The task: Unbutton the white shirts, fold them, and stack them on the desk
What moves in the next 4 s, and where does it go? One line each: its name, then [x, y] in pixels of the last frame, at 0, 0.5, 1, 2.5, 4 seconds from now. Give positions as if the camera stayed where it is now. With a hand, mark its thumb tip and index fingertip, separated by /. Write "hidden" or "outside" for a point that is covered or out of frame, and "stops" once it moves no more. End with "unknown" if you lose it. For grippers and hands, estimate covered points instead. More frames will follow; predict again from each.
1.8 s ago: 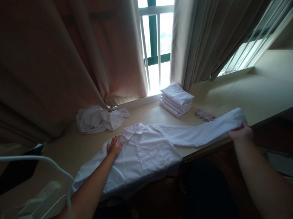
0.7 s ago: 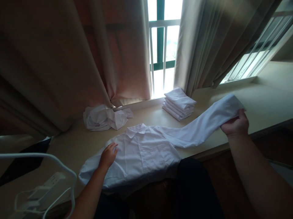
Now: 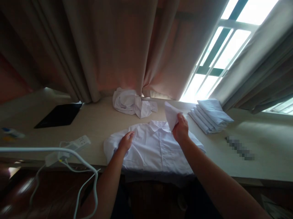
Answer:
white long-sleeved shirt: [153, 149] [152, 150] [153, 152] [161, 153] [181, 159]
left hand: [133, 134]/[134, 132] [134, 133]/[131, 129] [132, 135]/[133, 130] [138, 149]/[137, 153] [75, 147]/[80, 142]
right hand: [180, 114]/[175, 112] [140, 141]/[137, 137] [185, 158]/[185, 151] [180, 147]/[182, 139] [189, 148]/[191, 140]

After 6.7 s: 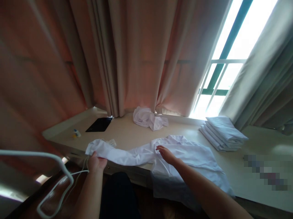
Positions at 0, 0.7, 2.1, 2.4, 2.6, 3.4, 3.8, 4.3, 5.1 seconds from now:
white long-sleeved shirt: [185, 167] [179, 158] [191, 165] [188, 164] [188, 163] [183, 162] [180, 159] [177, 157] [177, 150]
left hand: [97, 150]/[100, 144] [96, 141]/[99, 136] [165, 146]/[164, 144] [168, 146]/[165, 146] [166, 145]/[163, 146] [169, 149]/[166, 143] [168, 138]/[166, 133] [167, 132]/[164, 128] [167, 128]/[164, 124]
right hand: [160, 152]/[156, 150] [149, 150]/[149, 140] [220, 160]/[221, 163] [217, 156]/[217, 159] [220, 156]/[219, 158] [200, 158]/[202, 151] [194, 146]/[197, 142] unknown

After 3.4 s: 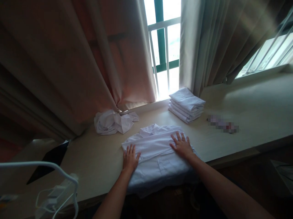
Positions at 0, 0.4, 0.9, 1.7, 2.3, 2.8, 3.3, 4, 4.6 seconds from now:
white long-sleeved shirt: [158, 158] [155, 154] [155, 152] [153, 143] [153, 137] [153, 136] [153, 136] [151, 134] [151, 133]
left hand: [140, 153]/[136, 145] [138, 138]/[135, 133] [137, 130]/[134, 126] [136, 125]/[133, 122] [136, 119]/[134, 117] [136, 118]/[134, 117] [136, 118]/[134, 117] [136, 118]/[133, 116] [135, 122]/[132, 118]
right hand: [172, 144]/[173, 136] [165, 133]/[167, 126] unknown

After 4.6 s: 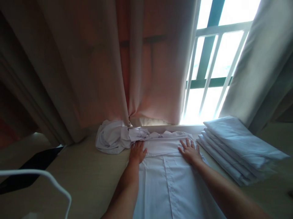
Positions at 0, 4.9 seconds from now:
white long-sleeved shirt: [167, 176] [163, 200]
left hand: [146, 149]/[144, 142] [130, 155]/[130, 154]
right hand: [180, 148]/[182, 141] [193, 150]/[195, 152]

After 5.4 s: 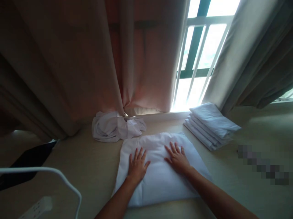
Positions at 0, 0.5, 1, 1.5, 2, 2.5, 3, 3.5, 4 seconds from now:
white long-sleeved shirt: [159, 167] [159, 197] [163, 217] [162, 213] [158, 190] [158, 188] [155, 181] [154, 178] [155, 168]
left hand: [148, 160]/[147, 150] [130, 196]/[130, 180] outside/[143, 218] [132, 209]/[132, 186] [151, 166]/[150, 155] [130, 165]/[127, 156] [127, 163]/[123, 155] [126, 161]/[123, 153] [129, 152]/[125, 145]
right hand: [166, 157]/[168, 146] [194, 187]/[192, 171] outside/[183, 212] [186, 199]/[184, 179] [167, 165]/[168, 153] [181, 163]/[182, 152] [176, 156]/[178, 146] unknown

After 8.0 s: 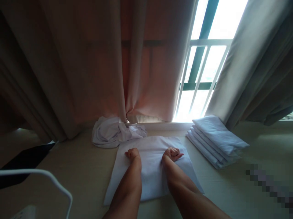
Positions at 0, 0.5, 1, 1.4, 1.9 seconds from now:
white long-sleeved shirt: hidden hidden [155, 188] [157, 203] outside

